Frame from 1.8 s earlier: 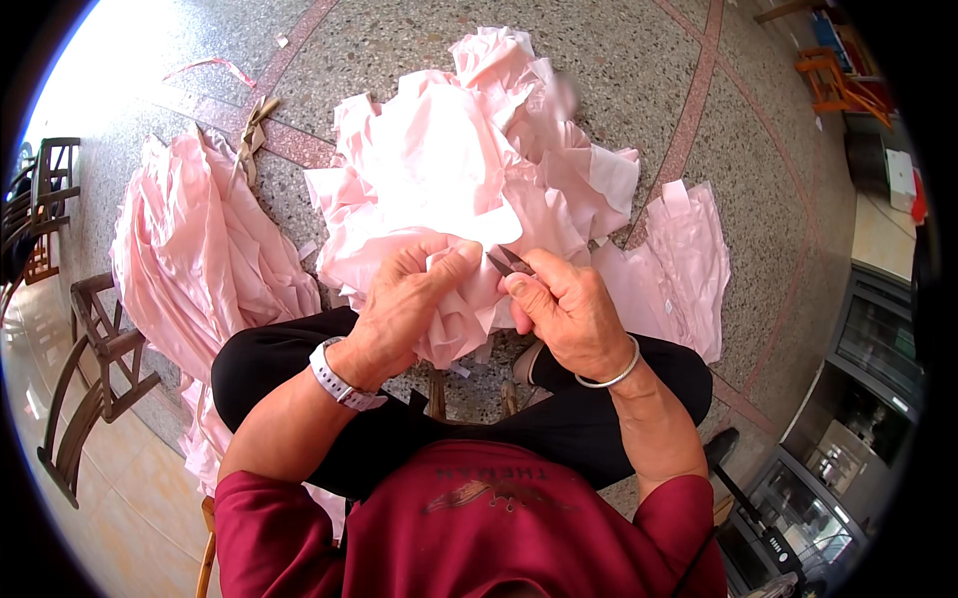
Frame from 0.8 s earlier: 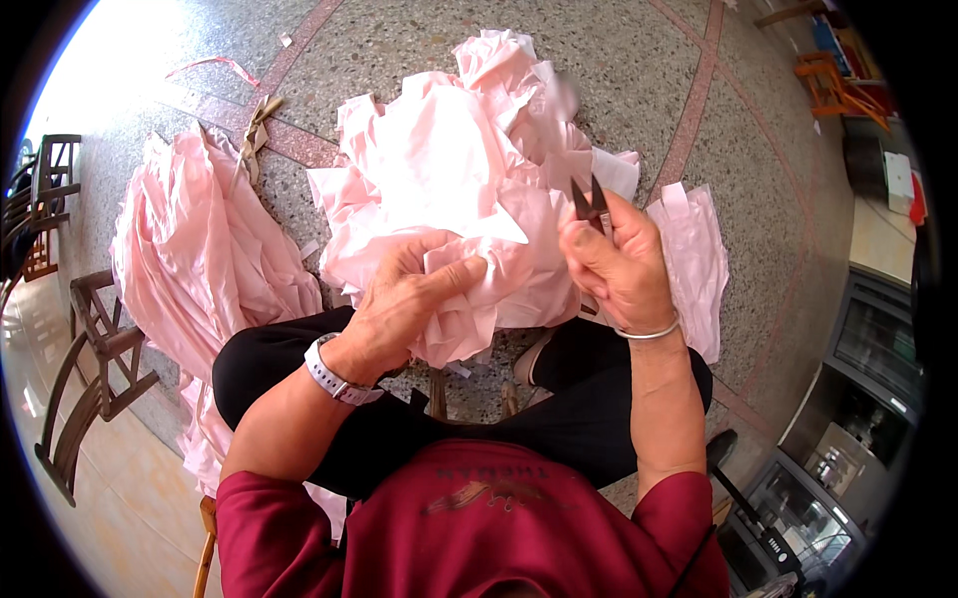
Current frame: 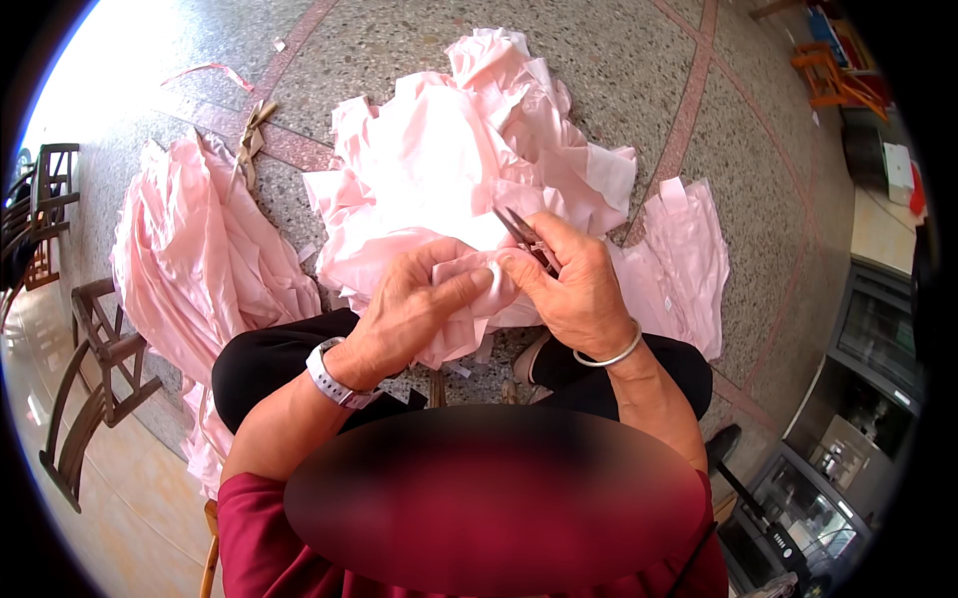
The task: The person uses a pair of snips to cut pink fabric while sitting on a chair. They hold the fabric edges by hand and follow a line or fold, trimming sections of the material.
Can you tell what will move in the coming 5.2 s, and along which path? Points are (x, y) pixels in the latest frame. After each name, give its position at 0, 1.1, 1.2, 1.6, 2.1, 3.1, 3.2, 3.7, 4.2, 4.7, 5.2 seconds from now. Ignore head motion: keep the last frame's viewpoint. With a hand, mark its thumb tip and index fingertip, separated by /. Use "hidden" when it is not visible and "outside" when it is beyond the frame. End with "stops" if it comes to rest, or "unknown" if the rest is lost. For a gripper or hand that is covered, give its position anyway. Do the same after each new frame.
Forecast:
black thread snips: (527, 239) (581, 240) (548, 230) (536, 241) (566, 217) (573, 225) (577, 226) (582, 226) (520, 265) (519, 266) (511, 258)
pink fabric piece: (470, 275) (477, 270) (482, 269) (482, 277) (490, 286) (485, 265) (488, 268) (495, 264) (468, 267) stops
left hand: (486, 276)/(491, 276) (494, 250)/(497, 254) (497, 258)/(500, 258) (501, 266)/(500, 275) (472, 262)/(468, 267) (453, 249)/(458, 223) (478, 250)/(478, 241) (468, 242)/(479, 252) (466, 238)/(486, 256) (473, 239)/(489, 254) (471, 246)/(489, 265)
right hand: (505, 259)/(514, 251) (539, 245)/(543, 222) (519, 250)/(522, 224) (514, 257)/(522, 258) (552, 234)/(561, 234) (559, 244)/(565, 242) (559, 243)/(565, 241) (569, 233)/(575, 230) (518, 274)/(507, 285) (519, 277)/(508, 288) (509, 270)/(503, 281)

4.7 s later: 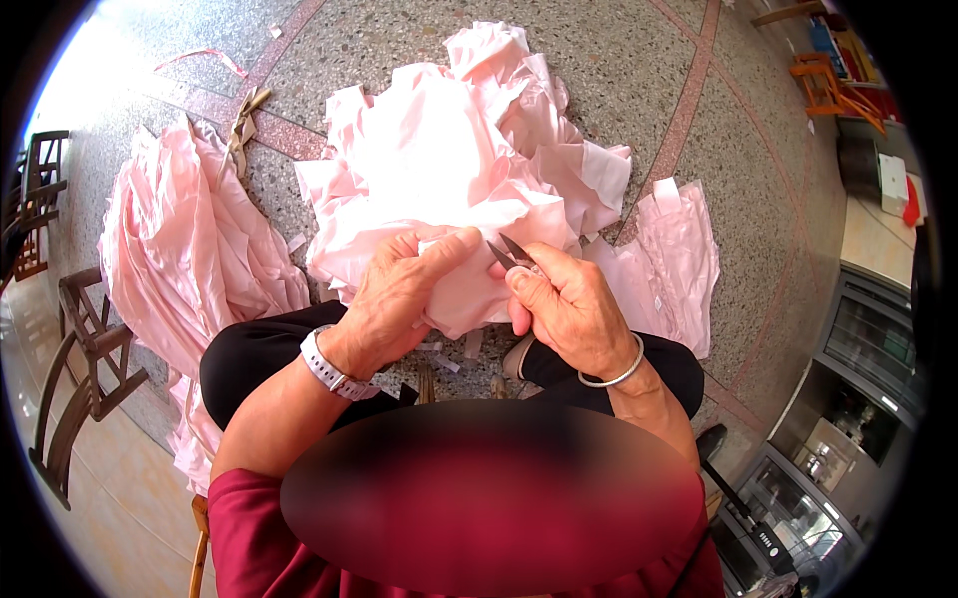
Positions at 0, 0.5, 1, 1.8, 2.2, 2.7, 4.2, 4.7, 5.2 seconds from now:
black thread snips: (518, 262) (509, 253) (542, 225) (542, 210) (512, 260) (510, 256) (606, 208) (523, 243) (547, 218)
left hand: (472, 233)/(488, 249) (469, 240)/(487, 260) (469, 242)/(485, 256) (472, 243)/(487, 258) (451, 226)/(474, 245) (451, 232)/(470, 241) (477, 270)/(487, 270) (484, 269)/(500, 265) (487, 277)/(495, 279)
right hand: (517, 273)/(505, 284) (507, 266)/(500, 277) (528, 246)/(522, 224) (520, 241)/(522, 227) (514, 265)/(496, 275) (506, 266)/(496, 278) (604, 212)/(581, 239) (493, 270)/(499, 234) (510, 241)/(516, 238)

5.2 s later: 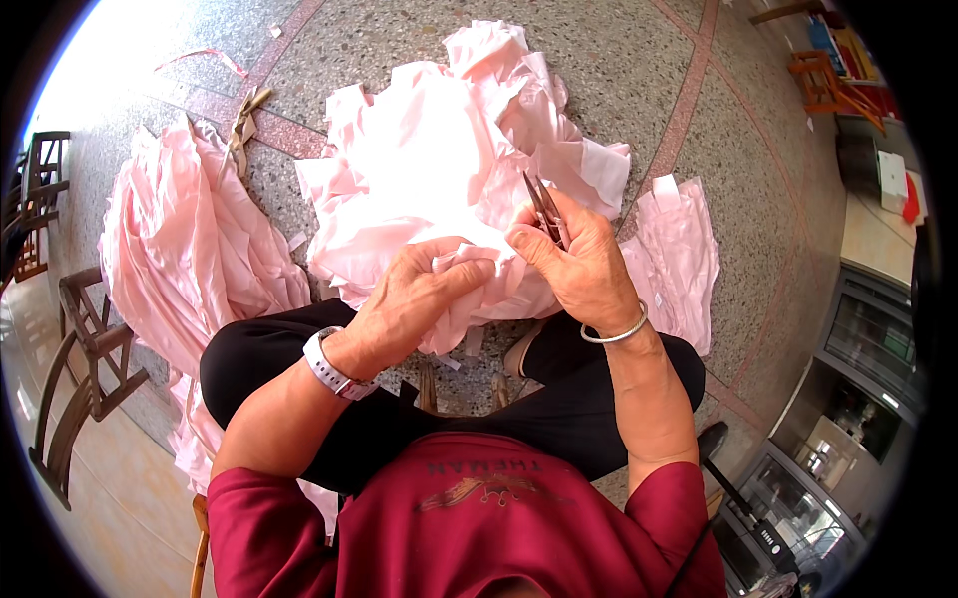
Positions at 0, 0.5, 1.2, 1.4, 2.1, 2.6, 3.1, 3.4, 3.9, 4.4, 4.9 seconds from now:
black thread snips: (546, 212) (541, 216) (518, 216) (578, 205) (609, 207) (614, 209) (616, 210) (610, 215) (508, 265) (517, 260) (514, 259)
pink fabric piece: (476, 266) (484, 266) (482, 266) (493, 268) (512, 256) (510, 254) (512, 255) (518, 258) (476, 258) stops
left hand: (488, 272)/(495, 274) (487, 275)/(490, 268) (489, 241)/(497, 246) (458, 229)/(465, 240) (443, 222)/(451, 240) (420, 206)/(432, 225) (429, 217)/(421, 228) (470, 237)/(465, 243) (460, 226)/(474, 251) (456, 234)/(470, 249) (456, 238)/(473, 253)
right hand: (510, 235)/(516, 233) (508, 235)/(515, 241) (518, 237)/(509, 220) (557, 219)/(560, 221) (589, 216)/(597, 221) (598, 218)/(609, 222) (602, 222)/(609, 223) (597, 227)/(603, 227) (510, 273)/(509, 291) stops

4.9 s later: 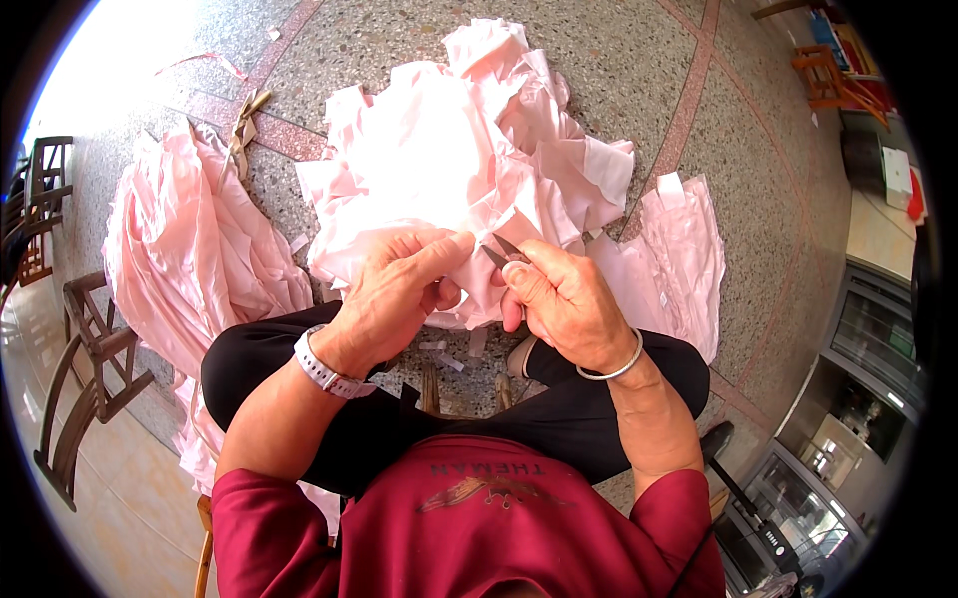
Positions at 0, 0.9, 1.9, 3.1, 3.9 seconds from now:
black thread snips: (513, 262) (565, 191) (526, 264) (515, 258) (533, 200)
left hand: (454, 241)/(471, 256) (464, 237)/(469, 263) (470, 254)/(485, 253) (468, 247)/(486, 262) (472, 262)/(491, 267)
right hand: (509, 273)/(509, 292) (535, 222)/(524, 213) (528, 272)/(523, 282) (511, 270)/(511, 287) (538, 207)/(514, 189)

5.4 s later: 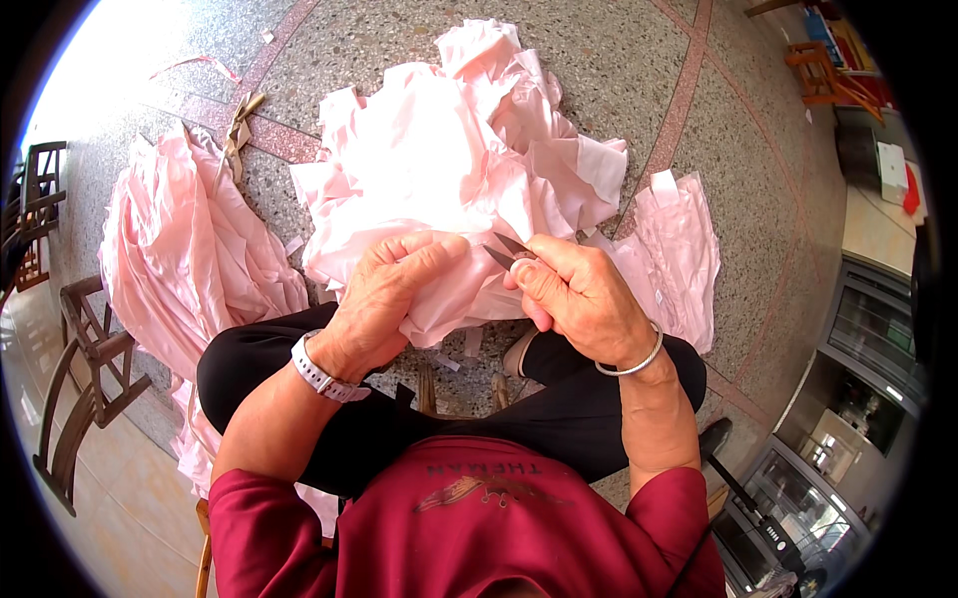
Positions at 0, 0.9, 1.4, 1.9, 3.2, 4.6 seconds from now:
black thread snips: (519, 260) (514, 261) (518, 258) (515, 260) (516, 214) (528, 260)
right hand: (517, 265)/(519, 291) (515, 267)/(515, 290) (517, 264)/(518, 288) (513, 263)/(515, 289) (519, 219)/(521, 246) (530, 264)/(521, 283)

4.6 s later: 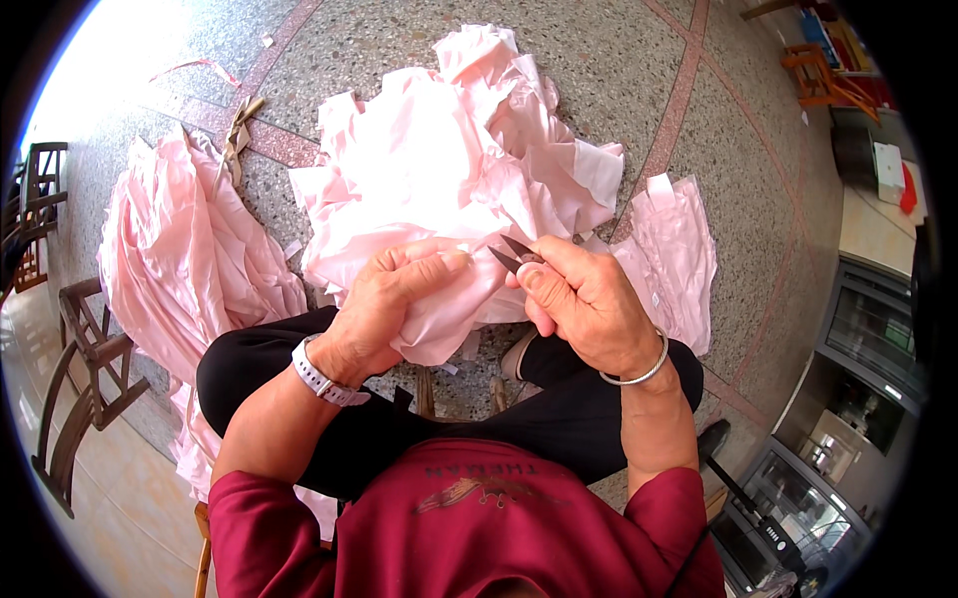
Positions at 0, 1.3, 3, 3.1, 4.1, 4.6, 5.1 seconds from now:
black thread snips: (525, 263) (511, 262) (532, 235) (533, 233) (509, 270) (581, 255) (629, 312)
pink fabric piece: (452, 284) (453, 287) (470, 276) (471, 275) (486, 303) (494, 305) (491, 324)
left hand: (457, 256)/(477, 259) (460, 262)/(481, 269) (459, 264)/(475, 262) (460, 267)/(475, 266) (489, 294)/(498, 291) (475, 283)/(480, 275) (434, 208)/(446, 195)
right hand: (527, 267)/(518, 285) (514, 266)/(512, 290) (504, 244)/(518, 235) (507, 241)/(520, 233) (497, 289)/(483, 260) (553, 275)/(559, 267) (584, 318)/(598, 306)

